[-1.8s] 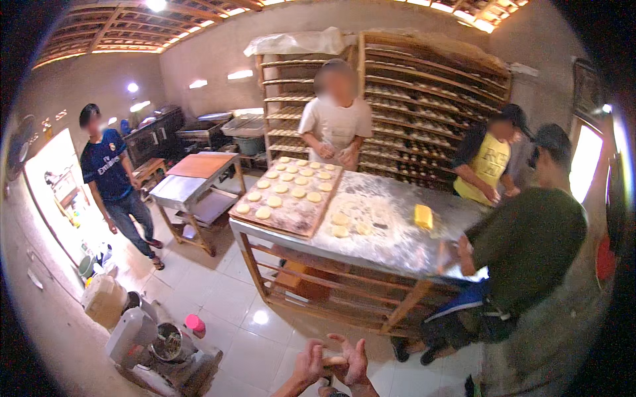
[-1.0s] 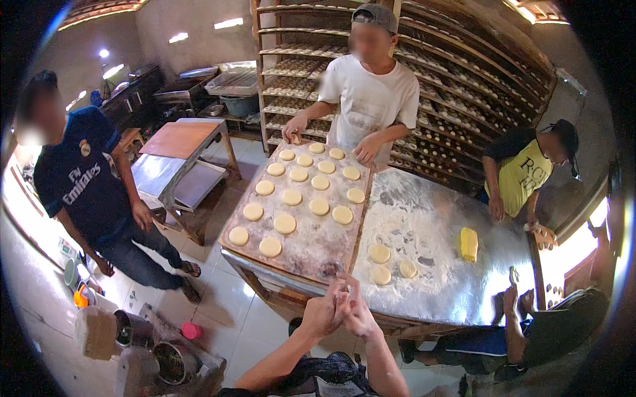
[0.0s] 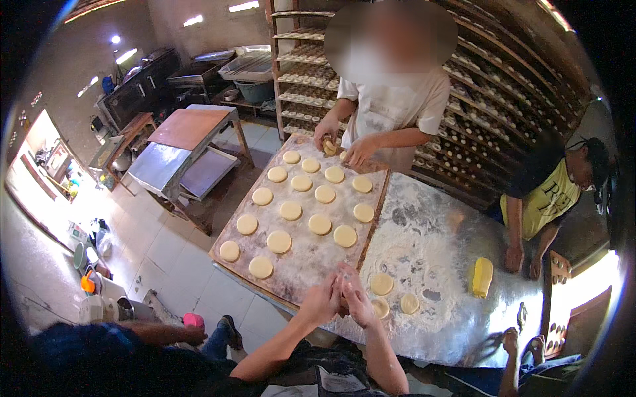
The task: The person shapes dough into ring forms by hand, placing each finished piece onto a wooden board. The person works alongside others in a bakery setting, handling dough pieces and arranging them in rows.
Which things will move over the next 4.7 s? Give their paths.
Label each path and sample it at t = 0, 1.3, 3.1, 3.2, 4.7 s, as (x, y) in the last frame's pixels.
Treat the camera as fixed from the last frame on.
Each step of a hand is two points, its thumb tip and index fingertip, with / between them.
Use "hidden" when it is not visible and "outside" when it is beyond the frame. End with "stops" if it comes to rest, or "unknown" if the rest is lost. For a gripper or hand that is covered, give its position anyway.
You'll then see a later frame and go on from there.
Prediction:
pale dough piece: (341, 295) (319, 295) stops
pale dough piece: (379, 308) (372, 300) (377, 289) (381, 293) (336, 264)
left hand: (341, 280)/(337, 278) (360, 299)/(356, 291) (372, 282)/(370, 276) (371, 280)/(369, 275) (278, 239)/(271, 233)
right hand: (351, 283)/(344, 269) (370, 308)/(383, 298) (394, 276)/(383, 260) (396, 273)/(385, 259) (339, 239)/(351, 228)

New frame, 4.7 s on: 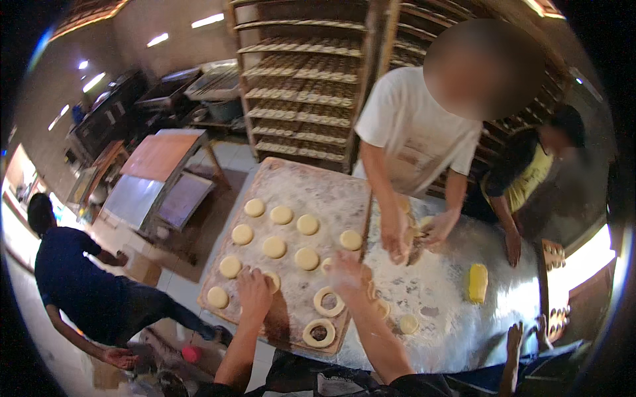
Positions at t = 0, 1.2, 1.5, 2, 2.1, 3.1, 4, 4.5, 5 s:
pale dough piece: (268, 282) hidden hidden hidden hidden (403, 299) stops
pale dough piece: (332, 266) (427, 309) (419, 308) (366, 312) (365, 310) (302, 292) (297, 282) (294, 291) (294, 291)
pale dough piece: (218, 297) (218, 297) (218, 297) (218, 297) (218, 297) (218, 297) (218, 297) (220, 297) (315, 314)
pale dough piece: (252, 311) (252, 311) (252, 311) (252, 311) (252, 311) (252, 311) (252, 311) (250, 311) (388, 329)
left hand: (265, 278)/(257, 273) (415, 308)/(416, 297) (415, 314)/(414, 304) (362, 314)/(363, 288) (355, 315)/(355, 289) (306, 286)/(304, 282) (289, 288)/(286, 262) (224, 297)/(212, 289) (321, 319)/(319, 311)
right hand: (329, 269)/(339, 256) (428, 310)/(436, 299) (419, 309)/(427, 298) (384, 299)/(374, 285) (377, 295)/(369, 282) (313, 287)/(316, 271) (301, 287)/(309, 259) (246, 316)/(250, 304) (382, 334)/(390, 320)

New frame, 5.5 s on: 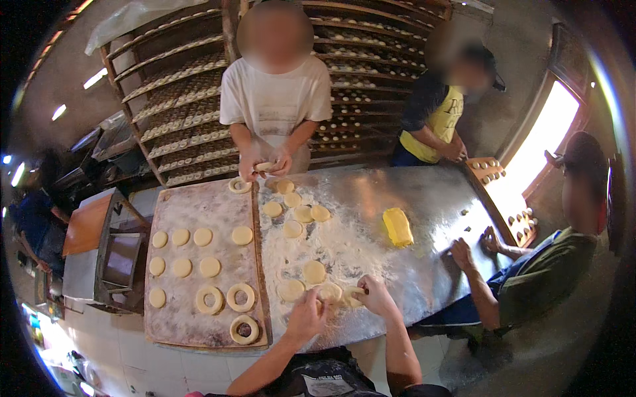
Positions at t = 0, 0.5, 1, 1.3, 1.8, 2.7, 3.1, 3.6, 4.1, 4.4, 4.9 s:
pale dough piece: (329, 293) hidden hidden hidden (304, 312) (304, 312) (304, 312) (311, 308) (306, 310) (301, 308) (265, 331)
pale dough piece: (353, 296) (308, 295) (253, 312) (254, 330) (220, 331) (206, 332) (212, 328) stops
left hand: (328, 302)/(321, 293) (312, 297)/(303, 287) (257, 313)/(248, 301) (242, 318)/(244, 314) (211, 321)/(213, 317) (194, 303)/(181, 296) (220, 330)/(197, 313) (241, 318)/(228, 301) (307, 317)/(301, 311) (293, 314)/(288, 301) (265, 323)/(253, 314)
right hand: (355, 296)/(361, 287) (311, 282)/(314, 256) (273, 303)/(262, 294) (265, 297)/(241, 301) (234, 306)/(213, 307) (208, 299)/(217, 278) (224, 331)/(217, 301) (314, 303)/(321, 295) (312, 317)/(318, 296) (299, 300)/(302, 277) (285, 307)/(257, 302)

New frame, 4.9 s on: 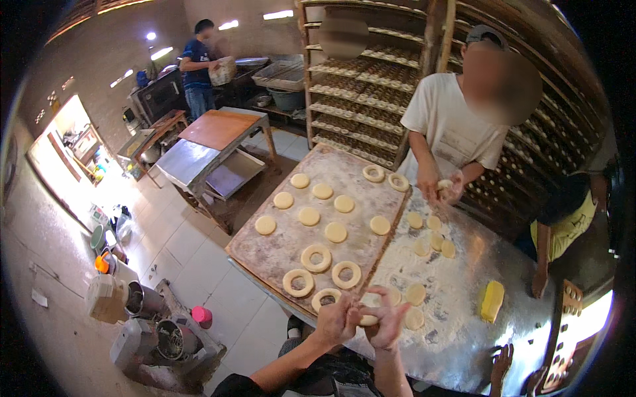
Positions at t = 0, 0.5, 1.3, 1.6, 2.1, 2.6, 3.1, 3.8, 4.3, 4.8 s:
pale dough piece: (367, 316) (300, 282) (275, 254) (263, 258) (269, 262) stops
pale dough piece: (265, 225) (265, 225) (265, 225) (265, 225) (265, 225) (261, 225) (446, 297) (410, 293) (340, 272) (295, 245)
left hand: (360, 309)/(356, 295) (303, 273)/(302, 273) (278, 248)/(278, 250) (275, 241)/(267, 230) (275, 273)/(267, 249) (260, 254)/(258, 241) (353, 288)/(358, 278) (407, 300)/(401, 293) (343, 273)/(344, 253) (298, 246)/(299, 241)
right hand: (392, 306)/(366, 287) (310, 277)/(310, 260) (298, 243)/(295, 240) (286, 236)/(309, 226) (279, 273)/(290, 246) (260, 231)/(265, 221) (446, 299)/(456, 291) (409, 298)/(422, 284) (362, 268)/(360, 250) (310, 243)/(309, 231)

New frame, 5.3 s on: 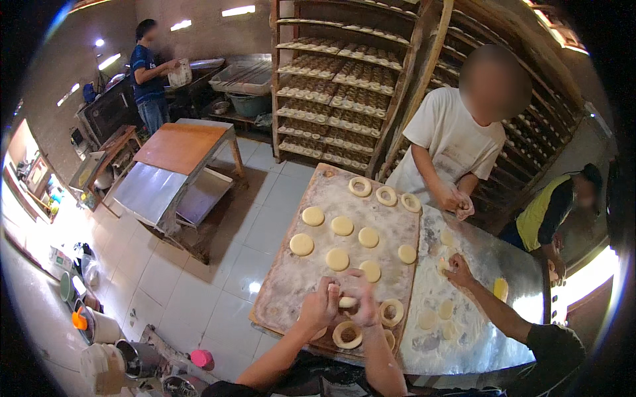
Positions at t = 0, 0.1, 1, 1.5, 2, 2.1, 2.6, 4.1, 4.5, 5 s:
pale dough piece: (426, 319) (426, 319) (426, 319) (423, 315) (441, 321) (443, 316) (447, 325) (401, 278) stops
pale dough piece: (347, 302) (349, 298) (324, 292) stops
pale dough piece: (337, 259) (337, 259) (337, 259) (337, 259) (337, 259) (337, 259) (337, 259) (337, 259) (335, 259) (425, 280)
pale dough piece: (370, 271) (370, 271) (370, 271) (370, 271) (370, 271) (370, 271) (370, 271) (370, 271) (372, 269) (449, 289)
left hand: (337, 286)/(335, 284) (338, 285)/(335, 283) (319, 294)/(306, 265) (419, 316)/(412, 310) (434, 327)/(436, 316) (431, 322)/(436, 306) (432, 316)/(428, 307) (387, 275)/(385, 256) (330, 261)/(323, 250) (415, 276)/(413, 272)
right hand: (360, 288)/(348, 272) (358, 287)/(345, 272) (349, 297)/(364, 274) (420, 321)/(429, 313) (434, 312)/(447, 297) (431, 312)/(439, 294) (449, 307)/(430, 299) (394, 284)/(414, 268) (362, 271)/(370, 259) (438, 287)/(443, 276)

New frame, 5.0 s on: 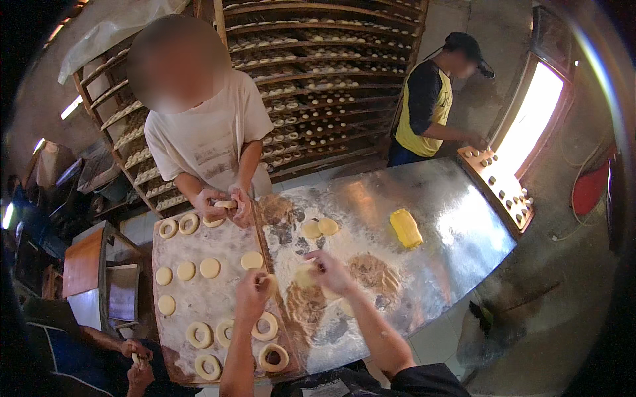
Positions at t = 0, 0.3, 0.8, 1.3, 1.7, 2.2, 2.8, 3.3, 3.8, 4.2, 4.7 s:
pale dough piece: (332, 288) (332, 288) (332, 288) (332, 288) (332, 288) (332, 288) (332, 288) (332, 288) (335, 287) (337, 289) (346, 287)
pale dough piece: (266, 285) (310, 280) (305, 286) stops
pale dough piece: (308, 275) (357, 250) (359, 261) (350, 275) (311, 295) (245, 304) (227, 297) (220, 294) (219, 299) stops
left hand: (264, 281)/(262, 278) (302, 282)/(303, 270) (356, 270)/(347, 265) (338, 280)/(329, 263) (302, 290)/(300, 285) (240, 297)/(241, 297) (222, 287)/(222, 282) (221, 288)/(205, 276) (243, 298)/(230, 283) (332, 295)/(323, 289) (341, 290)/(332, 272)
right hand: (308, 273)/(307, 259) (354, 252)/(362, 239) (357, 269)/(356, 250) (359, 260)/(341, 252) (315, 274)/(300, 274) (253, 286)/(242, 282) (230, 274)/(226, 271) (231, 285)/(236, 255) (320, 288)/(332, 273) (340, 295)/(345, 278) (351, 290)/(345, 267)

